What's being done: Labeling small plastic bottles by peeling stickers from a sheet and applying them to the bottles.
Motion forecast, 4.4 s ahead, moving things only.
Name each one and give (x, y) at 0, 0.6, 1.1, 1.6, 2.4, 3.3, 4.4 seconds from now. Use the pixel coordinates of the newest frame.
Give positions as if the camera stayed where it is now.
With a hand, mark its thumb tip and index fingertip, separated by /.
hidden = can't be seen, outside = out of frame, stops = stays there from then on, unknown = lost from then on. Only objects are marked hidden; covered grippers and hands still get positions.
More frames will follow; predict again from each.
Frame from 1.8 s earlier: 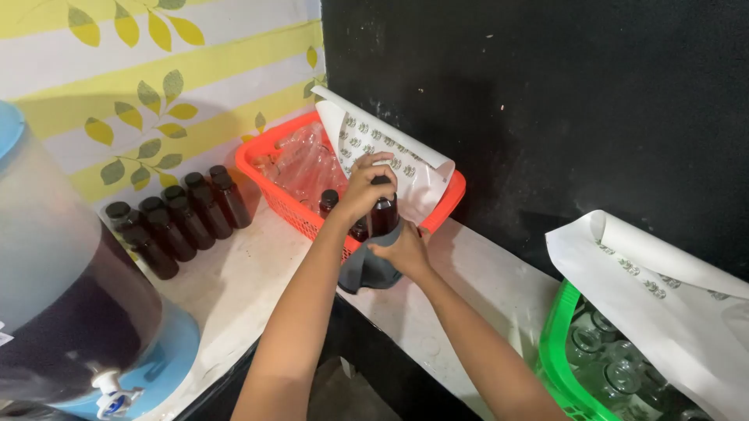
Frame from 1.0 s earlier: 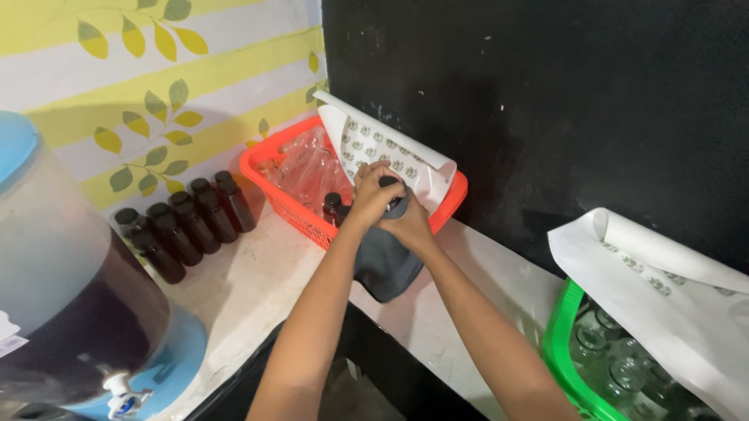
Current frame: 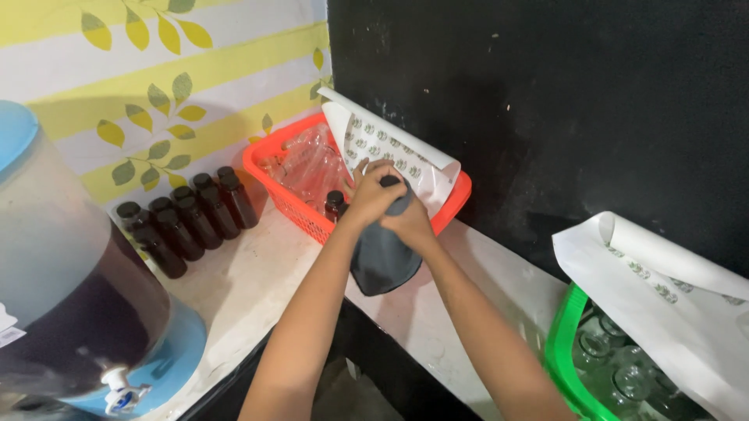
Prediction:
dark filled bottle with black cap: (391, 201) (397, 211) (397, 208) (391, 215) (392, 219) (394, 211) (391, 208)
gray cloth: (383, 256) (384, 268) (382, 251) (377, 270) (375, 270) (378, 257) (381, 262)
right hand: (369, 219)/(388, 182) (380, 246)/(399, 212) (370, 226)/(394, 198) (373, 252)/(394, 220) (371, 256)/(398, 228) (369, 235)/(393, 209) (368, 232)/(397, 202)

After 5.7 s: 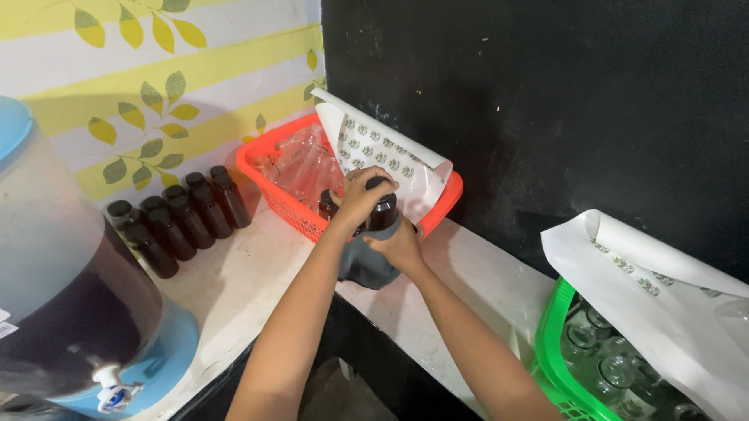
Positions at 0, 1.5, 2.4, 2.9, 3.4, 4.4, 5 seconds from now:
gray cloth: (366, 263) (378, 243) (372, 253) (366, 262) (367, 263) (370, 269) (375, 255)
left hand: (400, 189)/(396, 183) (396, 188)/(393, 185) (371, 161)/(387, 177) (399, 185)/(389, 181) (388, 178)/(381, 174) (394, 182)/(394, 176) (391, 184)/(391, 178)
right hand: (358, 240)/(381, 213) (391, 194)/(386, 190) (339, 205)/(367, 173) (350, 237)/(386, 206) (353, 234)/(380, 204) (360, 253)/(387, 225) (354, 212)/(374, 179)

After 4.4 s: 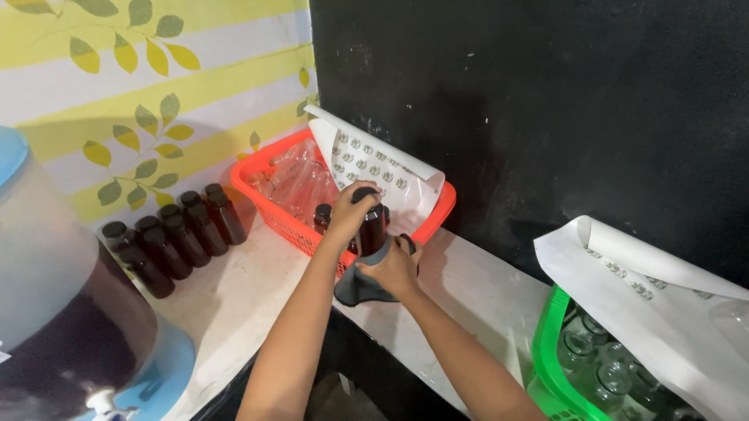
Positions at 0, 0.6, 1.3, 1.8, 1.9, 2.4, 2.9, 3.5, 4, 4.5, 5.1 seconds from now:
dark filled bottle with black cap: (371, 228) (369, 212) (371, 226) (369, 217) (368, 226) (369, 217) (373, 216) (373, 224) (380, 225) (378, 217) (379, 217)
gray cloth: (364, 282) (368, 268) (367, 282) (360, 271) (356, 277) (366, 278) (360, 274) (377, 287) (370, 280) (365, 266) (371, 275)
left hand: (384, 197)/(383, 190) (381, 199)/(381, 192) (383, 196)/(381, 189) (384, 197)/(382, 194) (385, 203)/(384, 198) (380, 188)/(379, 191) (379, 186)/(370, 191) (366, 189)/(373, 187) (385, 188)/(393, 191) (382, 187)/(388, 192) (393, 196)/(387, 191)
right hand: (353, 266)/(379, 238) (346, 226)/(365, 194) (352, 264)/(371, 230) (343, 240)/(366, 213) (347, 256)/(373, 227) (348, 241)/(375, 209) (346, 242)/(379, 217) (361, 259)/(377, 228) (362, 262)/(373, 228) (351, 236)/(382, 204) (349, 240)/(379, 209)

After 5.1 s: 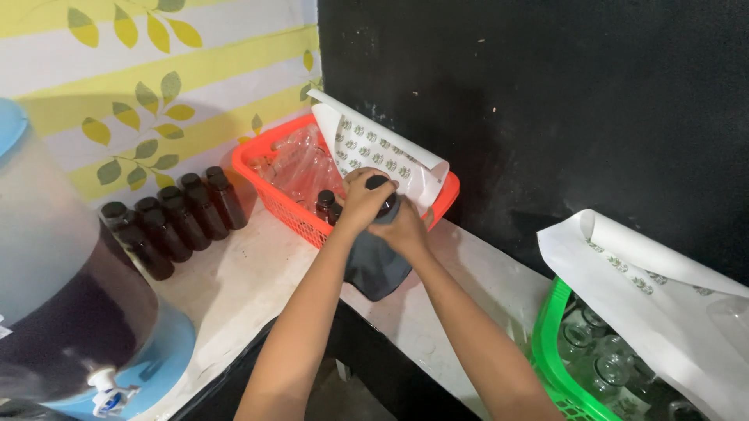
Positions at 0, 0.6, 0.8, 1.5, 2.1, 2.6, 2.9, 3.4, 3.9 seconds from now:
gray cloth: (374, 263) (365, 264) (370, 271) (364, 270) (367, 256) (374, 269) (378, 258) (378, 246) (380, 241)
left hand: (399, 183)/(393, 178) (396, 185)/(392, 179) (399, 183)/(393, 177) (397, 186)/(392, 182) (390, 175)/(383, 175) (388, 172)/(383, 175) (387, 177)/(387, 176) stops
right hand: (354, 227)/(384, 197) (354, 239)/(391, 216) (356, 250)/(391, 222) (356, 252)/(390, 231) (351, 214)/(383, 186) (357, 244)/(385, 216) (354, 217)/(370, 180) (384, 197)/(380, 187) (381, 182)/(379, 184)

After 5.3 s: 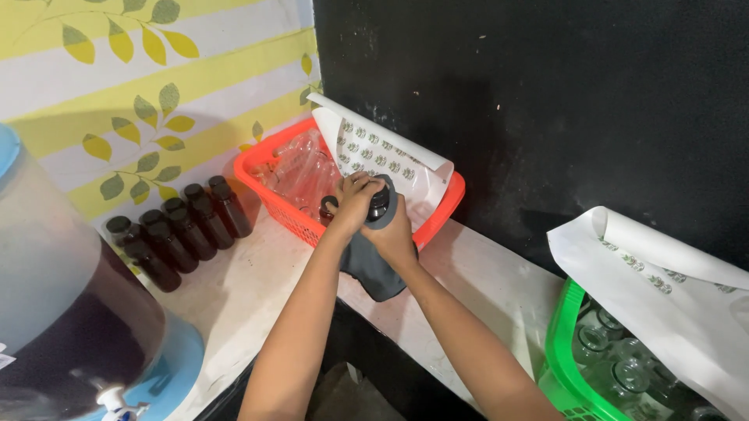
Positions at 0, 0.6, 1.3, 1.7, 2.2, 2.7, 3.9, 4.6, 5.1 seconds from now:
dark filled bottle with black cap: (378, 207) (380, 220) (373, 209) (373, 221) (373, 207) (370, 218) (371, 223) (371, 205) (371, 215)
gray cloth: (372, 264) (375, 282) (364, 269) (365, 276) (360, 268) (360, 275) (360, 277) (365, 258) (365, 272)
left hand: (381, 178)/(371, 175) (384, 183)/(383, 181) (379, 182)/(386, 184) (379, 182)/(390, 185) (375, 178)/(381, 180) (373, 176)/(385, 186) (369, 179)/(382, 186) (366, 176)/(379, 187) (377, 172)/(390, 183)
right hand: (351, 224)/(381, 195) (356, 254)/(387, 230) (344, 234)/(376, 209) (353, 257)/(384, 233) (336, 222)/(366, 204) (351, 260)/(384, 229) (352, 263)/(384, 231) (348, 228)/(367, 203) (355, 253)/(369, 224)

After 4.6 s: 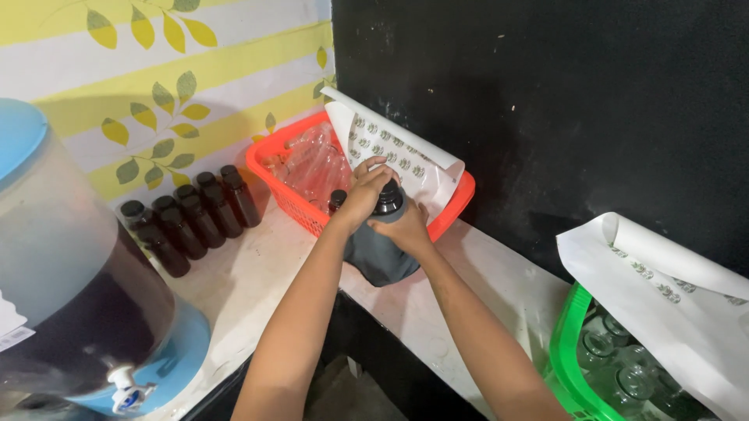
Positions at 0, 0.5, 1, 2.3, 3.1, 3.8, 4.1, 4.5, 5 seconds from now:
dark filled bottle with black cap: (389, 201) (390, 211) (388, 210) (390, 222) (389, 220) (392, 209) (390, 219) (390, 202) (393, 215)
gray cloth: (379, 254) (380, 267) (376, 262) (376, 276) (376, 278) (379, 260) (379, 273) (392, 268) (379, 268)
left hand: (386, 172)/(398, 183) (398, 168)/(410, 180) (389, 176)/(405, 171) (387, 178)/(402, 178) (389, 176)/(404, 176) (416, 191)/(413, 175) (410, 193)/(409, 175) (414, 189)/(406, 180) (408, 202)/(415, 188)
right hand: (364, 224)/(383, 199) (371, 248)/(385, 220) (363, 238)/(388, 205) (364, 261)/(394, 238) (368, 259)/(398, 233) (361, 228)/(391, 201) (367, 255)/(397, 231) (366, 225)/(385, 190) (369, 250)/(393, 227)

